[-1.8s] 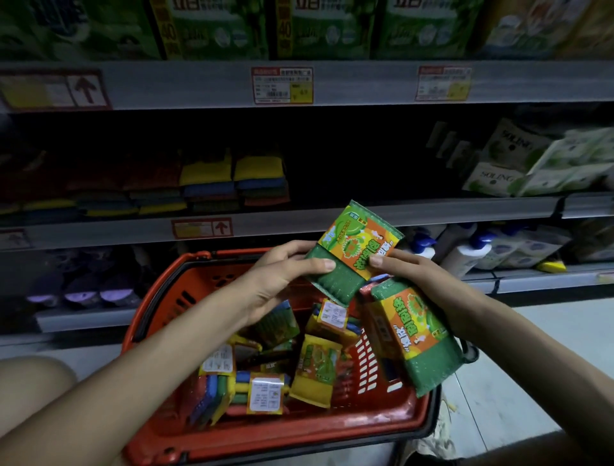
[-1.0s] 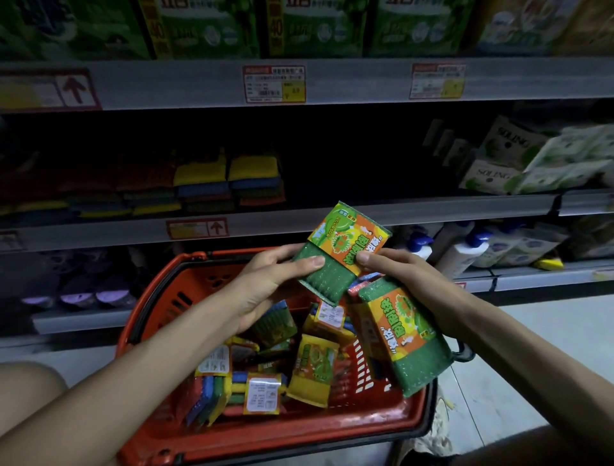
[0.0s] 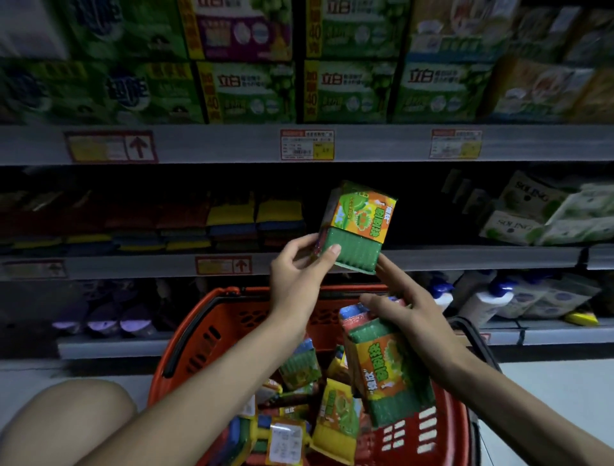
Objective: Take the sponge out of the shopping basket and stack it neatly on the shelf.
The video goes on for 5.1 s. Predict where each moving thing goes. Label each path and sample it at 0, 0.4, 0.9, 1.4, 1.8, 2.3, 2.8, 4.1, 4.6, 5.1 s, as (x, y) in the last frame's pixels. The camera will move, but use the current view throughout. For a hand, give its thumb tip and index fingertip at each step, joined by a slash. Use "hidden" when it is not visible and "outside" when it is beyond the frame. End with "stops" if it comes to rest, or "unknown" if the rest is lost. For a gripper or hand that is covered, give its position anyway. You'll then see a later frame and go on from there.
green-topped sponge pack: (356, 229) (342, 205) (336, 207) (333, 213) stops
green-topped sponge pack: (386, 365) (374, 306) (368, 298) (371, 283) (354, 306) (338, 281) (333, 277) (340, 283) (388, 282) (405, 269)
left hand: (336, 250)/(323, 238) (331, 228)/(322, 230) (320, 247)/(307, 229) (306, 247)/(307, 239) (288, 245)/(288, 246) (278, 243)/(277, 248) (278, 240)/(277, 247) (293, 240)/(299, 253) (393, 297)/(369, 259) (407, 288)/(397, 260)
right hand: (363, 297)/(377, 248) (351, 254)/(367, 212) (343, 249)/(349, 227) (363, 222)/(369, 219) (339, 240)/(333, 255) (343, 240)/(341, 253) (349, 239)/(345, 247) (346, 238)/(350, 248) (401, 220)/(383, 244) (399, 243)/(399, 246)

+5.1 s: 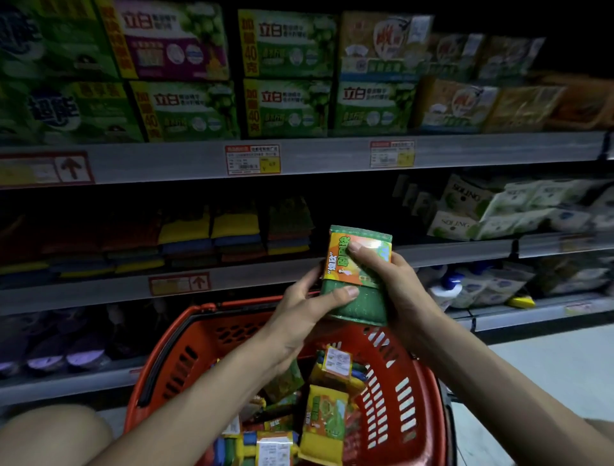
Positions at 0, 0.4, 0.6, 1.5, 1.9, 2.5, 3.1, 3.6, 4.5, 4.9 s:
green-topped sponge pack: (357, 275) (352, 271) (356, 262) (356, 224) (348, 215) (338, 225) (336, 223) stops
left hand: (357, 293)/(349, 267) (352, 281)/(340, 268) (348, 276)/(341, 273) (344, 238)/(336, 240) (298, 253)/(303, 254) (290, 249)/(287, 254) (287, 245)/(284, 250) (286, 248)/(282, 250) (291, 264)/(293, 271) (314, 343)/(307, 328)
right hand: (348, 250)/(352, 253) (347, 245)/(342, 252) (350, 236)/(345, 245) (370, 242)/(371, 244) (364, 223)/(380, 227) (351, 218)/(359, 235) (345, 243)/(347, 249) (347, 242)/(345, 245) (321, 270)/(320, 272) (350, 338)/(354, 340)

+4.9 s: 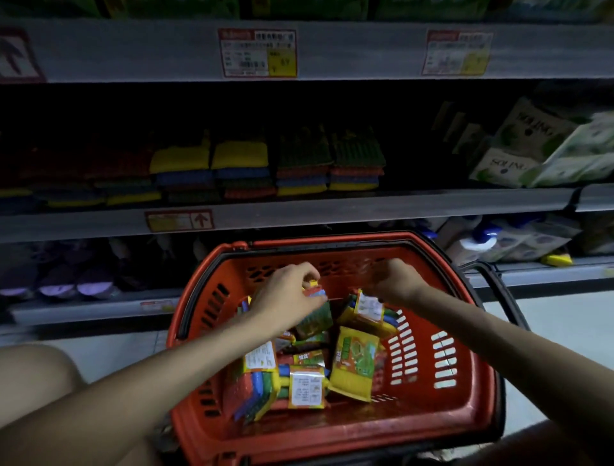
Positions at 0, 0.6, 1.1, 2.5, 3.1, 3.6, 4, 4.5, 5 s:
yellow-topped sponge pack: (250, 381) (250, 381) (253, 392) (367, 279) (396, 277) (407, 273) (403, 268) (391, 247) (392, 223)
yellow-topped sponge pack: (354, 363) (354, 363) (353, 365) (442, 360) (518, 355) (496, 347) (496, 340) (500, 328) (468, 315)
left hand: (326, 293)/(319, 277) (308, 321)/(305, 288) (295, 336)/(281, 293) (364, 259)/(346, 230) (378, 310)/(384, 234) (383, 310)/(392, 235) (381, 306)/(391, 229) (384, 277)/(372, 217) (379, 230)/(365, 214)
right hand: (366, 289)/(370, 291) (362, 353)/(355, 322) (351, 359)/(357, 322) (396, 282)/(402, 245) (406, 312)/(415, 218) (406, 303)/(409, 239) (411, 301)/(410, 237) (427, 292)/(429, 241) (420, 270)/(421, 244)

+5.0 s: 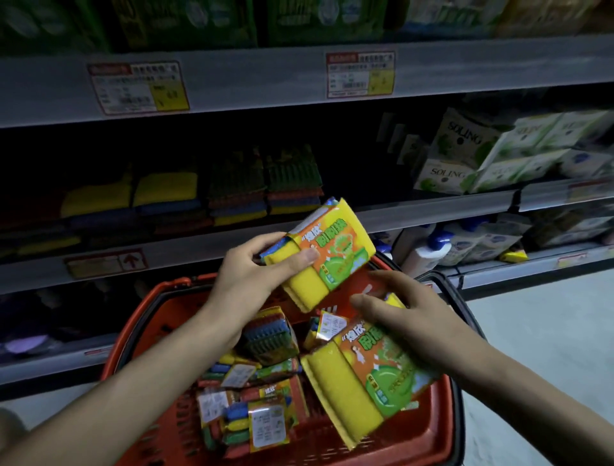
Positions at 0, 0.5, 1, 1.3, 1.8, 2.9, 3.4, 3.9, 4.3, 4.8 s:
yellow-topped sponge pack: (319, 253) (343, 229) (370, 219) (375, 203) (381, 178) (356, 165) (351, 170) stops
yellow-topped sponge pack: (369, 370) (359, 370) (377, 343) (375, 320) (380, 288) (377, 257) (382, 248) (410, 266) (401, 257) (382, 262)
left hand: (311, 259)/(299, 240) (334, 238)/(328, 235) (364, 240)/(345, 229) (363, 222)/(337, 219) (357, 202)/(343, 197) (356, 202)/(344, 194) (358, 193)/(343, 186) (332, 216)/(336, 217) (344, 206)/(342, 211) (332, 208)/(332, 211)
right hand: (350, 301)/(361, 266) (354, 298)/(361, 238) (382, 278)/(388, 235) (376, 261)/(389, 228) (381, 236)/(386, 197) (371, 206)/(374, 181) (371, 196)/(375, 179) (410, 216)/(391, 218) (398, 209)/(394, 209) (377, 214)/(371, 210)

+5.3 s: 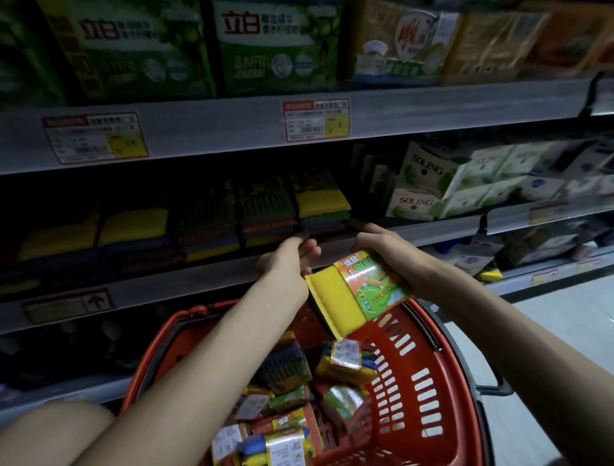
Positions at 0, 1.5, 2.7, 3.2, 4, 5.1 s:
yellow-topped sponge pack: (357, 291) (522, 274) (391, 196) (382, 190) (375, 196) (370, 195)
left hand: (305, 236)/(306, 242) (536, 262)/(515, 251) (383, 213)/(374, 224) (373, 208)/(356, 222) (321, 229)/(315, 234) (323, 228)/(320, 231)
right hand: (349, 243)/(348, 245) (552, 222)/(521, 242) (409, 212)/(410, 210) (401, 203)/(408, 208) (379, 226)/(380, 234) (374, 219)/(373, 223)

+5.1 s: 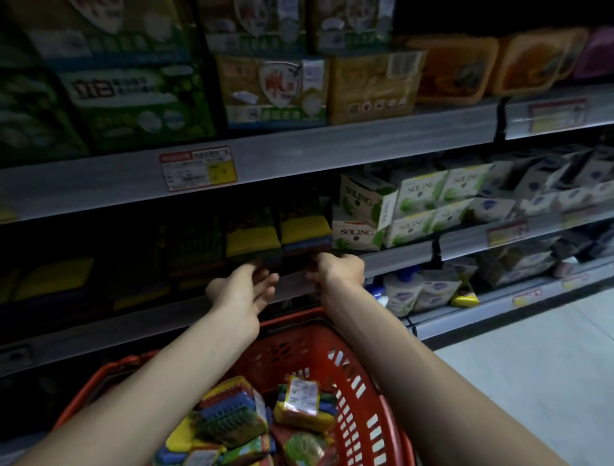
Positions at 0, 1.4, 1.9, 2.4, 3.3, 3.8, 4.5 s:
left hand: (255, 266)/(253, 270) (243, 319)/(241, 315) (150, 439)/(156, 407) outside/(145, 429) outside/(132, 430) outside outside
right hand: (309, 254)/(314, 257) (274, 305)/(281, 297) (253, 413)/(262, 390) (254, 444)/(266, 416) (268, 451)/(288, 402) outside/(226, 422) outside/(156, 426)

